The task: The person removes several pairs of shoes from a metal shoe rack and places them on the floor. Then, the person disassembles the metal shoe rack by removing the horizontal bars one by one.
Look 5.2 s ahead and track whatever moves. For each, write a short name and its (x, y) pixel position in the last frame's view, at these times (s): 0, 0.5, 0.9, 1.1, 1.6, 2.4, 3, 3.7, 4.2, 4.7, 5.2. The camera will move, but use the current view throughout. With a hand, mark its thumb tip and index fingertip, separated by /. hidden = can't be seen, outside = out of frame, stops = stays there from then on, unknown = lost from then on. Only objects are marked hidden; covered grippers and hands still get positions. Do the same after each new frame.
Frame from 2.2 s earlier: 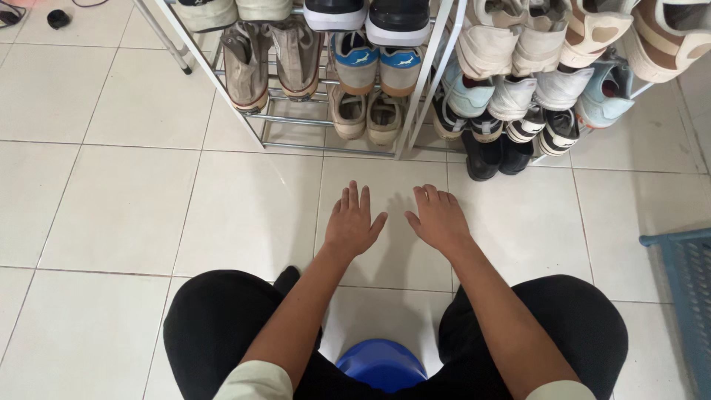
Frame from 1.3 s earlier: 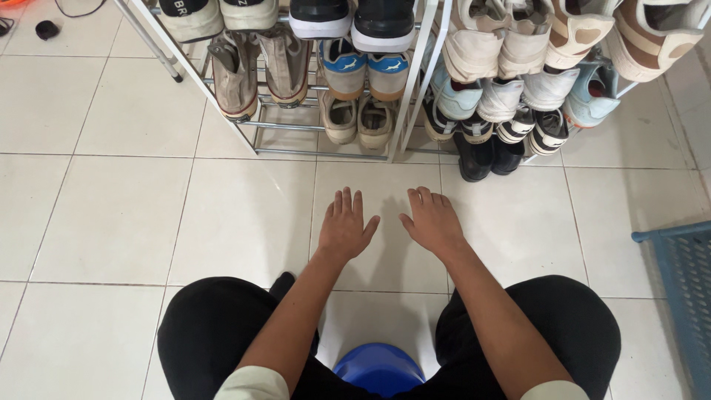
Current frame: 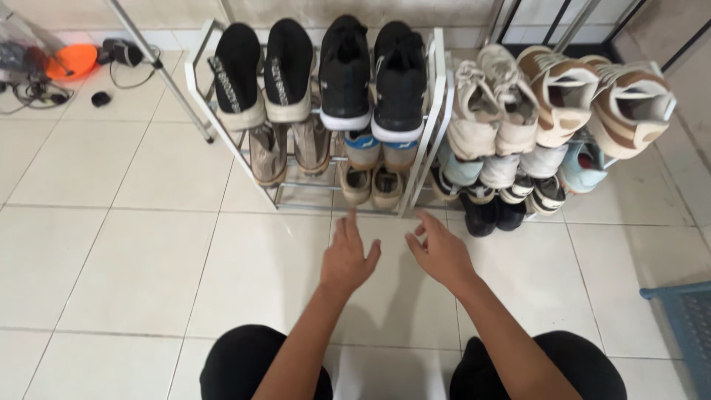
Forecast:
black lace-up sneaker: (344, 73) (339, 84) (335, 84) (334, 57) (335, 153) (393, 274) (395, 269) (404, 296) stops
black lace-up sneaker: (399, 81) (390, 88) (387, 88) (398, 71) (398, 178) (430, 285) (428, 272) (427, 317) stops
black slip-on shoe with lettered strap: (239, 76) (239, 76) (239, 76) (239, 76) (239, 76) (239, 76) (239, 76) (239, 76) (258, 127) (265, 132) (253, 251)
black slip-on shoe with lettered strap: (288, 70) (288, 70) (288, 70) (288, 70) (288, 70) (288, 70) (288, 70) (288, 70) (309, 119) (321, 127) (320, 218)
left hand: (380, 244)/(350, 207) (364, 142)/(329, 76) (356, 126)/(326, 94) (357, 116)/(320, 80) (364, 228)/(324, 198) (410, 321)/(395, 296) (413, 318)/(397, 295) (356, 246)/(330, 237) (299, 165)/(241, 141) (274, 152)/(253, 154) (287, 262)/(261, 257)
right hand: (410, 241)/(420, 217) (376, 138)/(407, 89) (375, 133)/(406, 104) (388, 123)/(423, 100) (398, 241)/(436, 211) (420, 313)/(441, 295) (423, 317)/(436, 301) (400, 248)/(413, 231) (307, 159)/(333, 130) (334, 140)/(345, 133) (344, 243)/(354, 237)

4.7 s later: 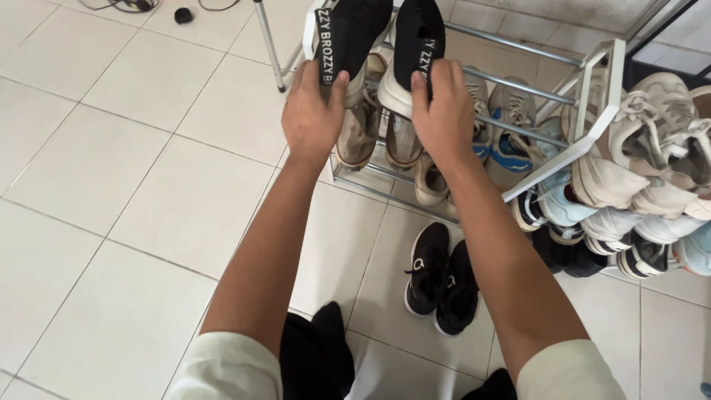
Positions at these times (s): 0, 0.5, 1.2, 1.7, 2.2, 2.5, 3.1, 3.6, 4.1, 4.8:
black slip-on shoe with lettered strap: (350, 39) (325, 152) (363, 222) (374, 222) (389, 248) stops
black slip-on shoe with lettered strap: (414, 50) (387, 164) (396, 231) (402, 226) (422, 266) stops
grey and blue sneaker: (477, 117) (477, 117) (477, 117) (477, 117) (477, 117) (477, 117) (466, 137) (473, 160) (471, 203) (447, 273)
grey and blue sneaker: (513, 128) (513, 128) (513, 128) (513, 128) (513, 128) (513, 128) (503, 148) (508, 169) (496, 206) (478, 280)
left hand: (345, 74)/(321, 72) (331, 198)/(305, 186) (359, 246)/(345, 237) (373, 261)/(361, 255) (387, 234)/(378, 220) (437, 207)/(426, 170) (444, 170)/(435, 145) (439, 179)/(432, 152) (424, 227)/(415, 201) (424, 308)/(416, 284)
right hand: (415, 77)/(430, 72) (397, 195)/(409, 191) (386, 252)/(394, 247) (394, 263)/(401, 260) (431, 226)/(439, 207) (483, 181)/(520, 150) (471, 183)/(491, 162) (469, 197)/(487, 178) (460, 239)/(477, 217) (459, 319)/(473, 300)

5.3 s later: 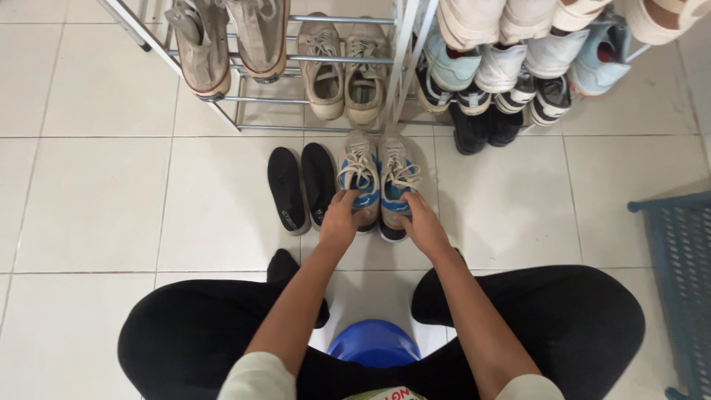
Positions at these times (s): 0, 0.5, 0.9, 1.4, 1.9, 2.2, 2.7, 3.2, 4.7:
grey and blue sneaker: (359, 178) (355, 170) (345, 166) (342, 172) stops
grey and blue sneaker: (397, 181) (395, 163) (389, 139) (323, 127) stops
taupe canvas high-top sneaker: (202, 48) (202, 48) (202, 48) (202, 48) (205, 24) (206, 30) (227, 126) (278, 168) (278, 161)
taupe canvas high-top sneaker: (261, 39) (261, 39) (261, 39) (261, 39) (263, 14) (269, 28) (277, 111) (313, 156) (310, 160)
left hand: (365, 215)/(358, 195) (362, 209)/(350, 186) (347, 202)/(341, 184) (253, 100)/(184, 55) (243, 63)/(210, 31) (234, 75)/(209, 43) (255, 177)/(235, 156) (283, 197)/(278, 178) (286, 164)/(268, 150)
right hand: (397, 217)/(404, 198) (385, 208)/(395, 186) (375, 180)/(389, 158) (295, 101)/(300, 47) (268, 64)/(284, 36) (278, 80)/(294, 61) (285, 183)/(303, 170) (312, 189)/(326, 182) (345, 130)/(349, 95)

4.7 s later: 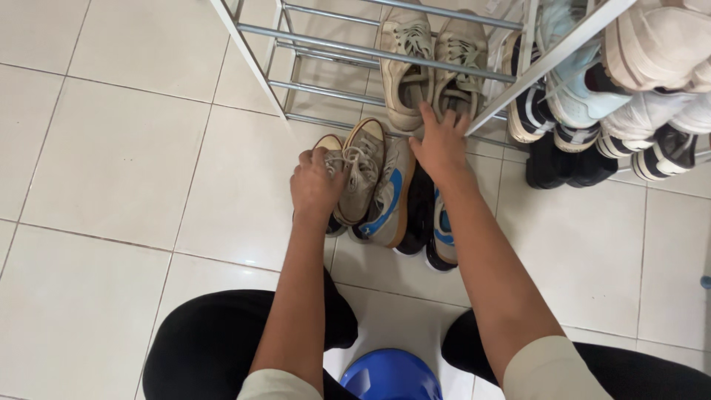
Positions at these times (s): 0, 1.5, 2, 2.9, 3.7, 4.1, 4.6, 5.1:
taupe canvas high-top sneaker: (328, 159) (314, 181) stops
beige low-top sneaker: (408, 67) (417, 145) (511, 212) (515, 204) (488, 241) stops
beige low-top sneaker: (459, 69) (484, 182) (565, 259) (571, 225) (538, 282) stops
white metal shoe rack: (383, 56) (383, 56) (383, 56) (383, 56) (383, 56) (383, 56) (385, 18) (384, 1)
grey metal rack bar: outside outside outside outside outside outside (380, 11) (377, 20)
left hand: (339, 170)/(323, 151) (429, 210)/(414, 188) (515, 282)/(498, 247) (503, 252)/(505, 233) (515, 236)/(523, 223) (343, 99)/(307, 70) (266, 56)/(185, 22) (234, 59)/(165, 26)
right hand: (410, 142)/(424, 104) (468, 232)/(471, 224) (543, 296)/(540, 287) (529, 267)/(530, 255) (517, 221)/(529, 202) (496, 103)/(535, 76) (503, 105)/(528, 93) (516, 97)/(534, 89)

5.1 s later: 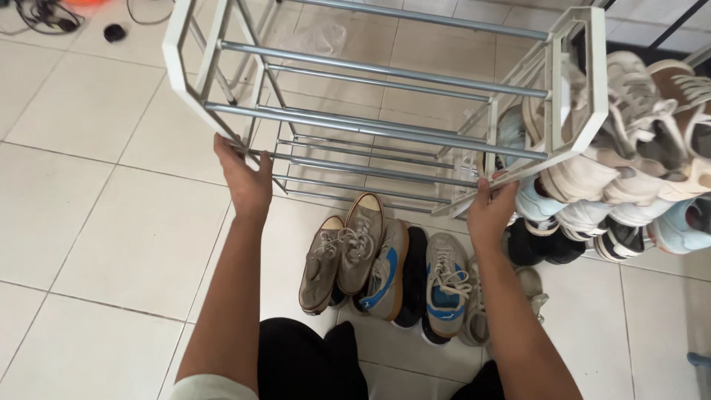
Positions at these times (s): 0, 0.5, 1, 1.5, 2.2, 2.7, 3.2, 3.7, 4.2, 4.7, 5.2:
white metal shoe rack: (378, 117) (372, 89) (385, 119) (387, 153) (583, 248) outside outside outside outside outside outside
grey metal rack bar: (375, 131) (367, 114) (381, 106) (398, 73) outside outside outside outside outside outside outside
left hand: (266, 155)/(219, 134) (229, 151)/(163, 122) (224, 168)/(145, 143) (170, 195)/(103, 178) (364, 213)/(333, 203) (693, 282)/(694, 245) outside outside outside outside outside
right hand: (482, 181)/(494, 175) (516, 174)/(533, 169) (577, 203)/(598, 197) (639, 247)/(665, 233) outside outside outside outside outside outside outside

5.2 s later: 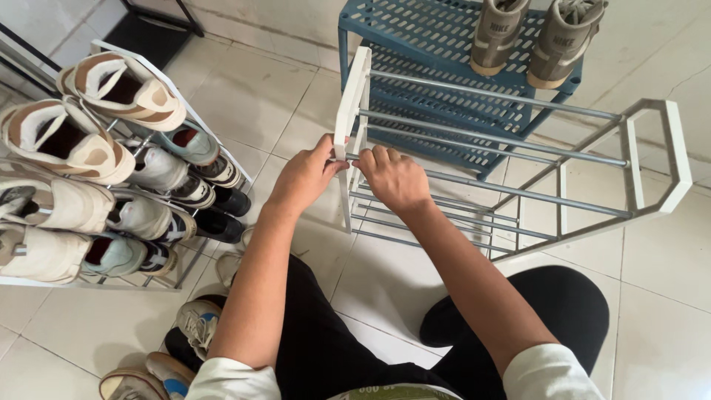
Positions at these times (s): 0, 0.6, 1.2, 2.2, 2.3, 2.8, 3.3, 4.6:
white metal shoe rack: (489, 172) (487, 171) (506, 172) (506, 173) (504, 176) (508, 176) (514, 175) (469, 153)
grey metal rack bar: (489, 187) (487, 187) (508, 190) (507, 192) (505, 195) (510, 195) (517, 193) (470, 170)
left hand: (345, 165)/(340, 140) (351, 164)/(333, 145) (367, 162)/(352, 138) (367, 158)/(352, 132) (367, 159)/(351, 133) (370, 160)/(359, 131) (369, 159)/(362, 131) (579, 219)/(601, 193)
right hand: (355, 165)/(371, 161) (354, 161)/(372, 163) (368, 163)/(389, 163) (371, 162)/(377, 161) (370, 158)/(379, 159) (370, 159)/(378, 162) (368, 161)/(387, 169) (607, 224)/(607, 218)

